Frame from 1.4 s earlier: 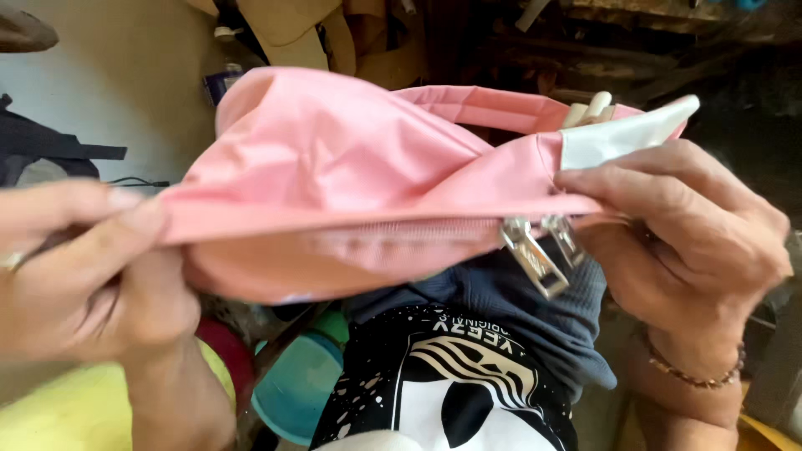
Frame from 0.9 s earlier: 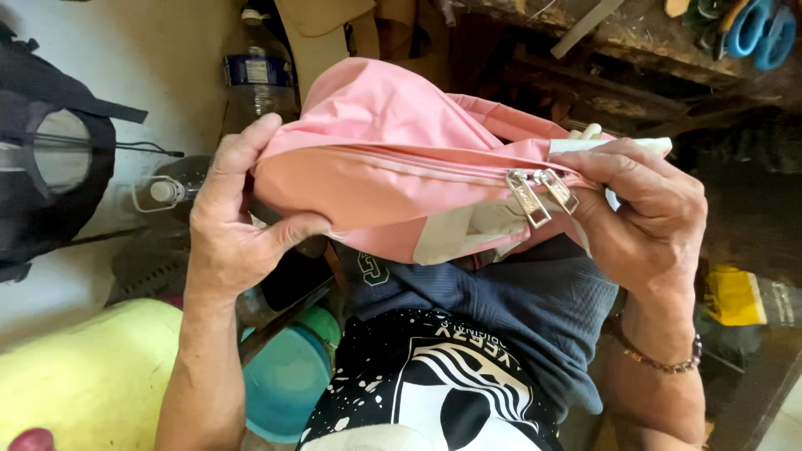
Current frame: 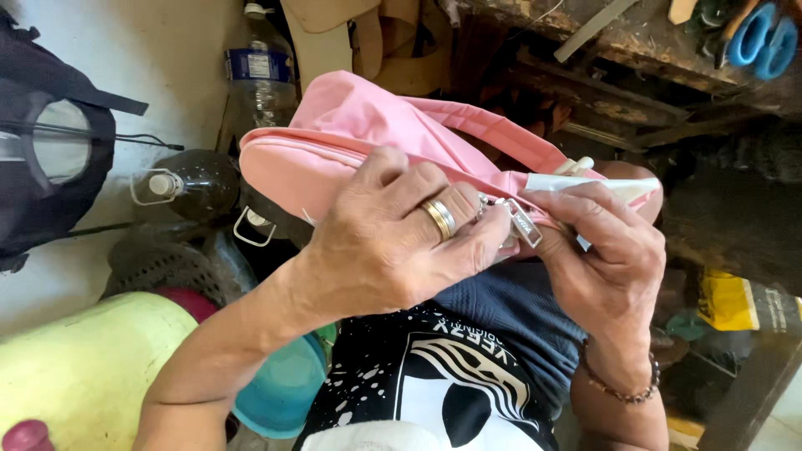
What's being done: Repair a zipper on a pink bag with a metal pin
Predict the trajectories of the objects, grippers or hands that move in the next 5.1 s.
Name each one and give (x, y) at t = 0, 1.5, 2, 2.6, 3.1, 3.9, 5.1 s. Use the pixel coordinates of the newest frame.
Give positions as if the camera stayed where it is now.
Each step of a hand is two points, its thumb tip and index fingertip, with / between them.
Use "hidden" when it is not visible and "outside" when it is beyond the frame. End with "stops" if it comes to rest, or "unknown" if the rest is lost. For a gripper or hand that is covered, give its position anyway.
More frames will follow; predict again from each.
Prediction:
pink backpack with white pocket: (401, 140) (404, 154) (432, 147) (445, 186) (444, 186) (439, 188) (515, 228)
left hand: (513, 224)/(508, 205) (603, 206)/(577, 234) (513, 235)/(486, 209) (344, 171)/(296, 202) (351, 175)/(300, 215) (362, 165)/(296, 204) (443, 239)/(500, 221)
right hand: (524, 210)/(532, 198) (590, 223)/(588, 237) (534, 235)/(557, 219) (561, 233)/(589, 213) (533, 241)/(575, 208) (480, 264)/(534, 174) (669, 252)/(722, 224)

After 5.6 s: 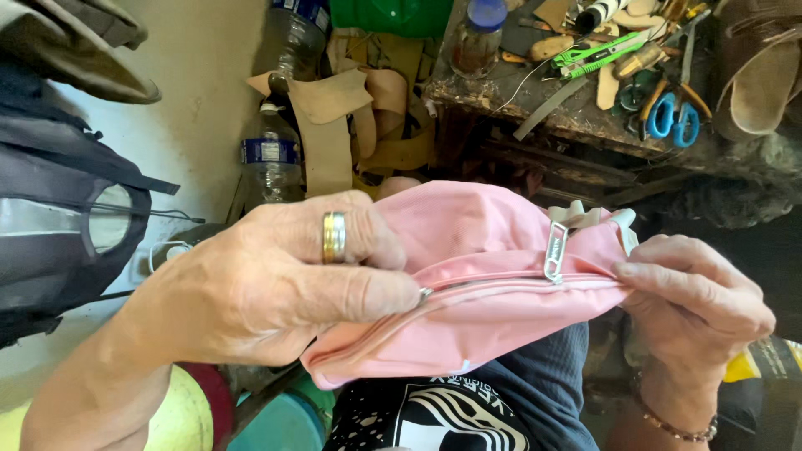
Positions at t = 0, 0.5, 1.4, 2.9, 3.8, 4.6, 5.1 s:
pink backpack with white pocket: (474, 278) (459, 274) (495, 247) (502, 242) (488, 237) stops
left hand: (378, 305)/(416, 298) (402, 261)/(421, 212) (477, 241)/(439, 257) (481, 307)/(475, 315) (473, 300)/(490, 287) (472, 297)/(489, 284) (474, 293)/(495, 287)
right hand: (617, 281)/(628, 265) (599, 291)/(603, 274) (510, 265)/(524, 235) (527, 294)/(547, 287) (486, 256)/(498, 249) (503, 267)/(514, 259) (498, 309)/(511, 314)

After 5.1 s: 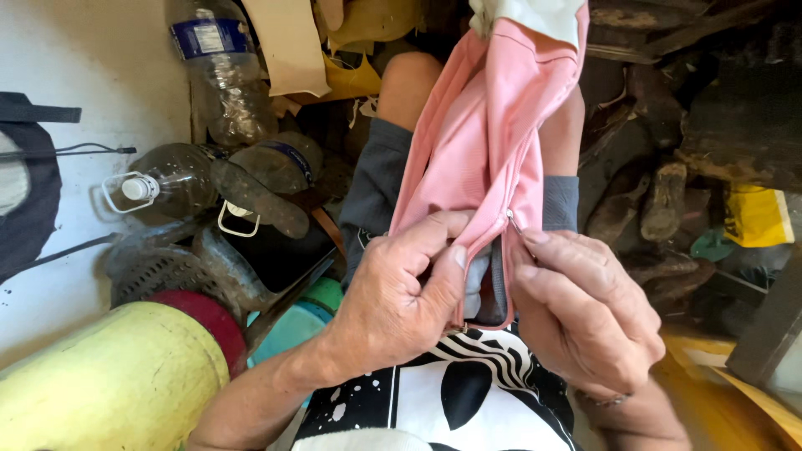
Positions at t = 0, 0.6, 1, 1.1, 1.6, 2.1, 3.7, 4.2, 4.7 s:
pink backpack with white pocket: (486, 157) (494, 156) (487, 158) (489, 156) (481, 153) (448, 172) (462, 184) (480, 159) (482, 153)
left hand: (466, 244)/(497, 226) (491, 221)/(472, 239) (472, 210)/(425, 242) (468, 211)/(422, 239) (469, 199)/(415, 236) (415, 203)/(359, 241) (494, 75)/(476, 101) unknown
right hand: (501, 257)/(519, 267) (497, 281)/(516, 283) (473, 293)/(475, 285) (471, 280)/(483, 283) (501, 229)/(535, 187) (445, 184)/(428, 142) (522, 117)/(535, 117) (494, 190)/(524, 190) (517, 166)/(531, 182)

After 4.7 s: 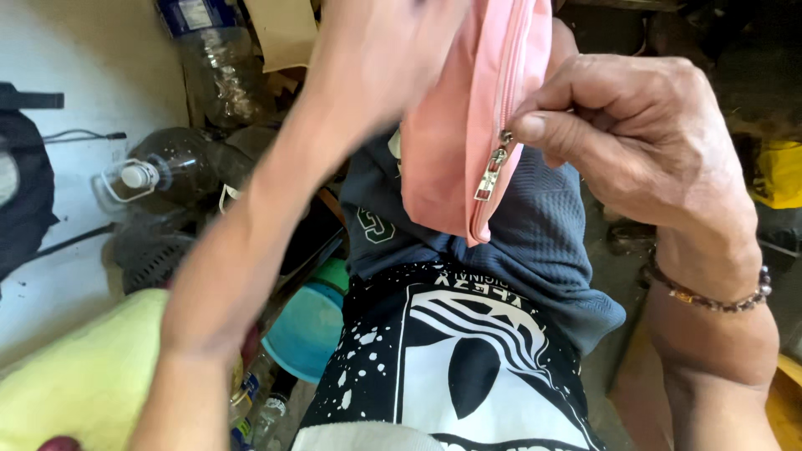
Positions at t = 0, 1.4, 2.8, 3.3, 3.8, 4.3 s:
pink backpack with white pocket: (476, 106) (433, 139) (470, 110) (460, 104) (462, 104) (471, 104)
left hand: outside/(404, 43) (391, 177)/(411, 167) (482, 98)/(445, 145) (514, 257)/(466, 207) (510, 225)/(452, 235) (510, 236)/(454, 244)
right hand: (516, 119)/(532, 138) (388, 40)/(402, 54) (490, 203)/(503, 202) (497, 194)/(522, 190) (521, 72)/(570, 62) (542, 40)/(565, 45)

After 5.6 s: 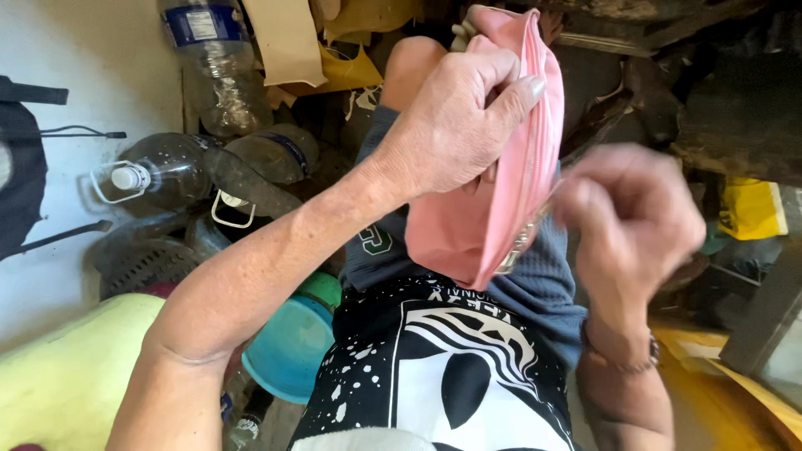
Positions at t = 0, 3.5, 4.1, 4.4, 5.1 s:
pink backpack with white pocket: (501, 157) (533, 110) (508, 121) stops
left hand: (541, 82)/(486, 122) (367, 12)/outside (412, 228)/(416, 220) (409, 222)/(409, 216) (387, 206)/(390, 214)
right hand: (568, 182)/(558, 196) (695, 60)/(705, 19) (541, 287)/(541, 236) (601, 256)/(568, 243) (589, 251)/(586, 240)

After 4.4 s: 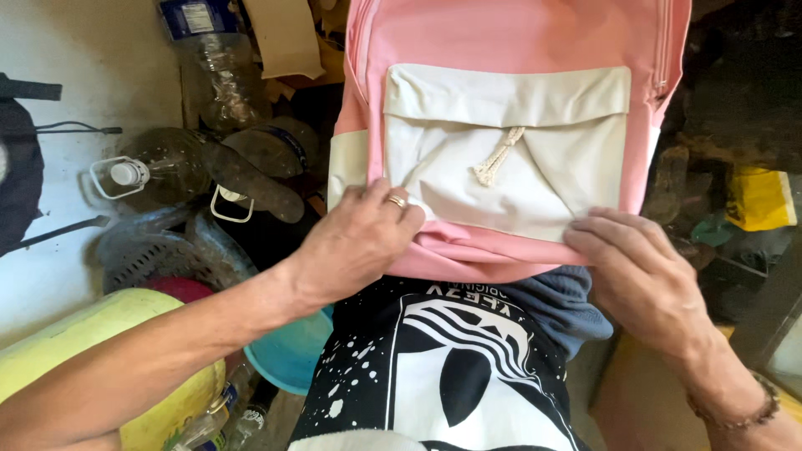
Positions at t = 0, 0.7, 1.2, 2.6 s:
pink backpack with white pocket: (504, 113) (497, 109) (484, 106) (611, 161)
left hand: (404, 215)/(404, 209) (378, 199)/(382, 207) outside (349, 205)/(484, 55)
right hand: (600, 250)/(566, 236) (588, 245)/(585, 234) (669, 26)/outside (748, 156)/(767, 218)

